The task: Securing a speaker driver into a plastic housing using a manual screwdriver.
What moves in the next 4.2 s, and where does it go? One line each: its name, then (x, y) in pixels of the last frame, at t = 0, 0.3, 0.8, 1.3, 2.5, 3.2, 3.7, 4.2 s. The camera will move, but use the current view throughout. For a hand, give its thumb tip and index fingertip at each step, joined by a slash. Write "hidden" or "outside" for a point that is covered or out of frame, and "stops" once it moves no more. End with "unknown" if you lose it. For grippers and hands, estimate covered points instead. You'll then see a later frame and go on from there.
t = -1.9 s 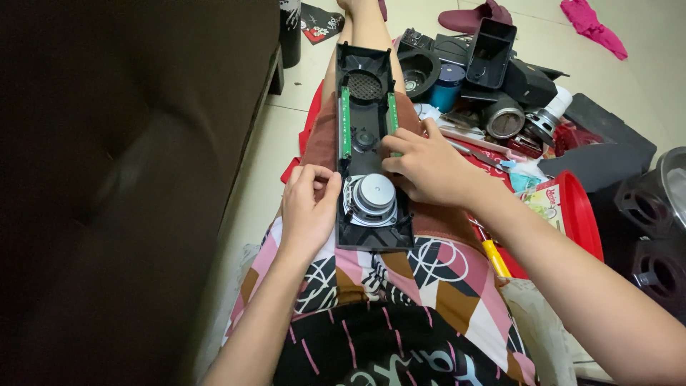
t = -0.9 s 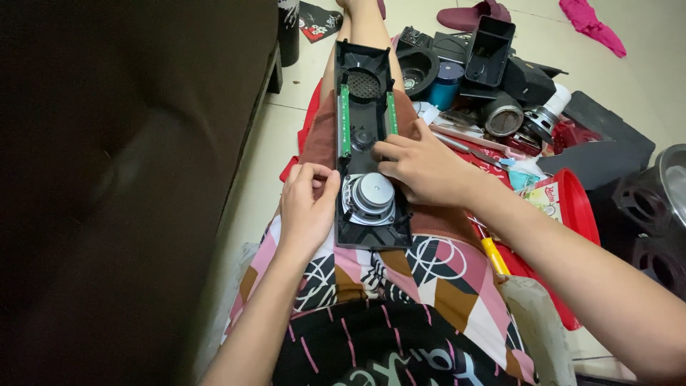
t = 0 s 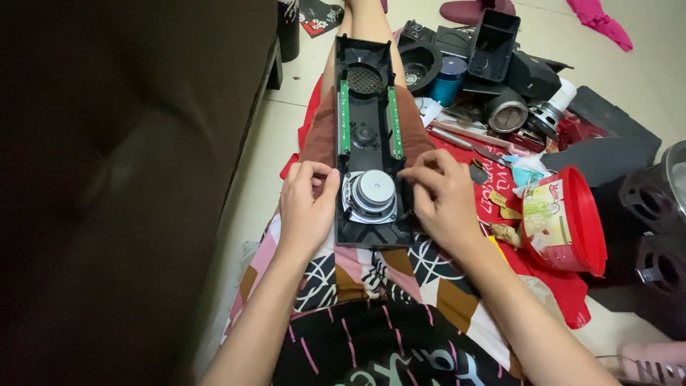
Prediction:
yellow and red screwdriver: (495, 243) (495, 243) (491, 241) (488, 240) (515, 108) (487, 126) (480, 126) (489, 116)
left hand: (336, 175)/(331, 178) (339, 177)/(333, 177) (341, 184)/(333, 177) (341, 184)/(330, 177) (399, 181)/(387, 175) (398, 181)/(389, 179) (397, 184)/(386, 181) (388, 180)/(381, 184)
right hand: (418, 178)/(399, 179) (417, 188)/(391, 183) (443, 185)/(414, 173) (495, 248)/(500, 246) (515, 104)/(531, 99) (487, 93)/(507, 96) (471, 93)/(492, 95) (456, 124)/(475, 88)

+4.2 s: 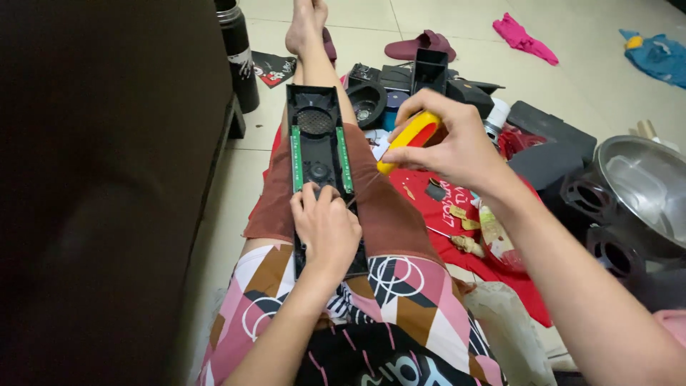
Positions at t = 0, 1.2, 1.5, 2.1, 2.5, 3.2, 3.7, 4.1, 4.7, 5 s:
yellow and red screwdriver: (397, 152) (401, 161) (400, 161) (394, 161) (392, 164) (402, 164) (403, 166) (400, 167) (398, 163) (396, 163)
left hand: (346, 210)/(341, 215) (346, 209)/(344, 216) (346, 211)/(343, 216) (347, 209)/(344, 213) (344, 211)/(343, 217) (346, 209)/(344, 216) (346, 209)/(343, 217) (341, 214)/(341, 219) (346, 212)/(340, 212) (344, 199)/(337, 180)
right hand: (386, 157)/(395, 124) (394, 148)/(416, 147) (396, 157)/(410, 148) (389, 153)/(405, 146) (391, 155)/(400, 147) (407, 169)/(413, 146) (410, 174)/(414, 160) (396, 173)/(409, 161) (399, 174)/(402, 157) (402, 164)/(400, 150)

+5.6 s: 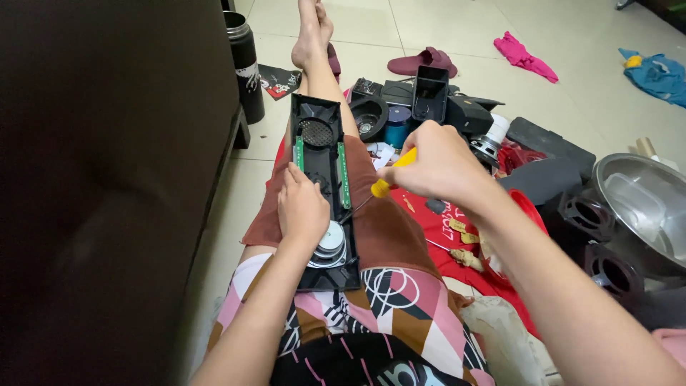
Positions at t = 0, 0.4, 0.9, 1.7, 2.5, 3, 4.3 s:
yellow and red screwdriver: (388, 180) (389, 180) (388, 183) (393, 189) (391, 189) (440, 206) (411, 207)
left hand: (315, 187)/(291, 166) (313, 191)/(291, 167) (315, 194)/(291, 169) (310, 195)/(290, 170) (309, 196)/(290, 167) (318, 197)/(289, 167) (344, 221)/(293, 157)
right hand: (382, 179)/(401, 172) (385, 185)/(395, 178) (387, 191)/(392, 184) (392, 176)/(398, 187) (390, 174)/(398, 180) (456, 197)/(452, 205) (421, 205)/(424, 205)

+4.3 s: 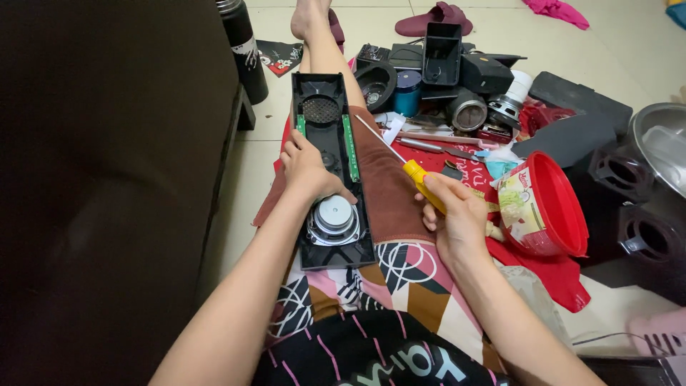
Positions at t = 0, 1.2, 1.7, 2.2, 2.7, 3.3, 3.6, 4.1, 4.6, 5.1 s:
yellow and red screwdriver: (418, 177) (420, 157) (404, 151) (396, 145) (398, 144) (399, 140) (402, 140) (401, 139) (397, 141) (398, 150)
right hand: (428, 174)/(432, 175) (419, 130)/(434, 144) (398, 125)/(414, 130) (384, 127)/(404, 124) (390, 123)/(407, 120) (399, 136)/(396, 122) (395, 122)/(410, 123) (388, 124)/(404, 119) (404, 153)/(393, 126) (399, 165)/(400, 145)

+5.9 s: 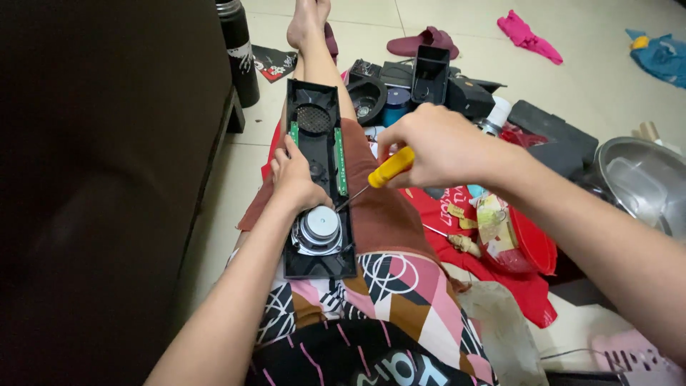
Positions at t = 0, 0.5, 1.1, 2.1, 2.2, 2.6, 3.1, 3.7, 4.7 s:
yellow and red screwdriver: (384, 174) (395, 181) (416, 150) (394, 155) (386, 154) (382, 156) (387, 156) (379, 161) (339, 165)
left hand: (331, 208)/(284, 137) (332, 206)/(283, 136) (317, 186)/(279, 134) (291, 213)/(280, 183) (293, 213)/(284, 182) (293, 214)/(284, 182) (317, 206)/(283, 186) (320, 212)/(284, 185) (320, 212)/(286, 186)
right hand: (389, 186)/(383, 160) (398, 171)/(421, 182) (427, 141)/(430, 163) (402, 123)/(418, 130) (392, 118)/(409, 127) (383, 121)/(402, 124) (395, 121)/(410, 124) (385, 131)/(401, 141) (320, 156)/(341, 152)

